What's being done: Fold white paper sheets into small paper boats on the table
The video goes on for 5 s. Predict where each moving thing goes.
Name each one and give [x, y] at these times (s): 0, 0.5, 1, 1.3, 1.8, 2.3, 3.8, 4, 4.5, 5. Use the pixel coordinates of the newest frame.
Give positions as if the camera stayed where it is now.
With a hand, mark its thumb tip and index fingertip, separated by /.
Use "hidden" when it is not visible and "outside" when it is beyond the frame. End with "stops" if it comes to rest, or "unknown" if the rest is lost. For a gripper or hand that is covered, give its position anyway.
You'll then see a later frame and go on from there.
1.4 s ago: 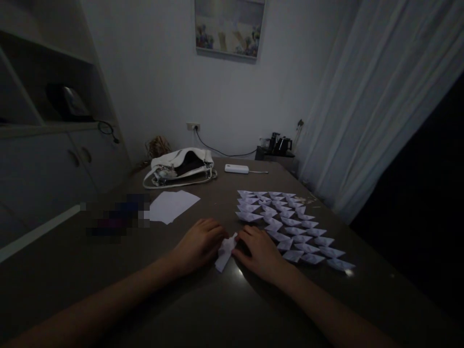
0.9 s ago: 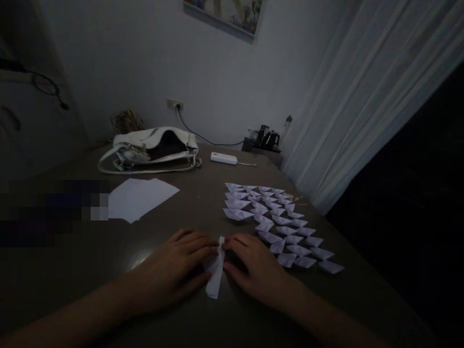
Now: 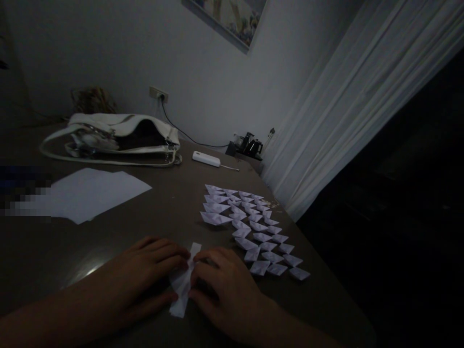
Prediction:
folded white paper: [184, 279] [183, 280] [182, 288] [183, 285] [182, 287] [182, 286] [177, 301] [181, 299] stops
left hand: [172, 290]/[191, 271] [172, 291]/[191, 273] [169, 306]/[196, 271] [170, 307]/[195, 272] [168, 307]/[194, 272] [168, 308]/[194, 272] [163, 316]/[196, 282] [164, 316]/[194, 283] [164, 314]/[193, 285] [167, 312]/[197, 282]
right hand: [189, 297]/[190, 286] [187, 304]/[185, 302] [189, 302]/[187, 301] [174, 333]/[175, 326] [182, 314]/[183, 312] [178, 326]/[179, 322] [190, 292]/[189, 292] [206, 260]/[205, 263] [214, 254]/[210, 259] [208, 267]/[205, 271]

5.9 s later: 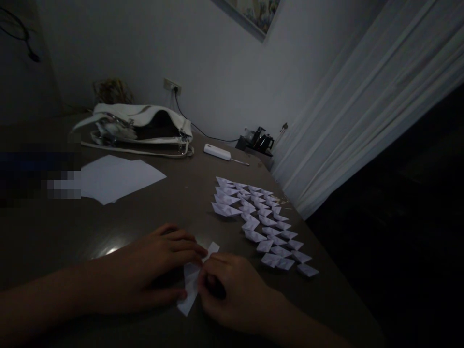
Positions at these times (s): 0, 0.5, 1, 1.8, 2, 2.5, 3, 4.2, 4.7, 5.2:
folded white paper: [194, 276] [195, 277] [194, 278] [196, 275] [201, 261] [200, 260] [198, 260] [195, 256] [196, 258] [197, 252]
left hand: [183, 290]/[207, 270] [182, 290]/[209, 268] [183, 289]/[206, 270] [182, 287]/[207, 264] [186, 280]/[210, 249] [186, 263]/[196, 250] [187, 263]/[194, 251] [185, 265]/[207, 241] [184, 270]/[200, 248] [185, 269]/[195, 245]
right hand: [203, 287]/[200, 288] [209, 275]/[206, 278] [214, 264]/[211, 268] [223, 253]/[219, 252] [221, 255]/[218, 253] [216, 257]/[211, 256] [216, 256]/[207, 249] [205, 266]/[198, 242] [205, 269]/[200, 254] [204, 269]/[203, 256]

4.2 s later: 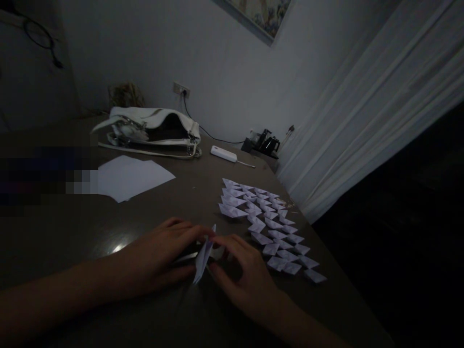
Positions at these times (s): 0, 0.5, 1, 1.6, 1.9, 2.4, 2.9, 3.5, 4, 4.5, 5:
folded white paper: [204, 254] [205, 256] [206, 251] [207, 248] [209, 253] [207, 257] [207, 261] [207, 263] stops
left hand: [195, 263]/[216, 241] [194, 267]/[209, 247] [194, 267]/[204, 244] [197, 265]/[202, 241] [199, 279]/[204, 256] [201, 265]/[204, 258] [200, 264]/[201, 262] [199, 265]/[205, 264] [196, 260]/[203, 261] [197, 258]/[200, 264] [200, 264]/[200, 265]
right hand: [214, 265]/[208, 242] [213, 268]/[209, 253] [213, 268]/[212, 255] [213, 267]/[216, 259] [213, 266]/[219, 261] [213, 262]/[220, 262] [212, 264]/[220, 263] [212, 261]/[224, 267] [211, 263]/[223, 271] stops

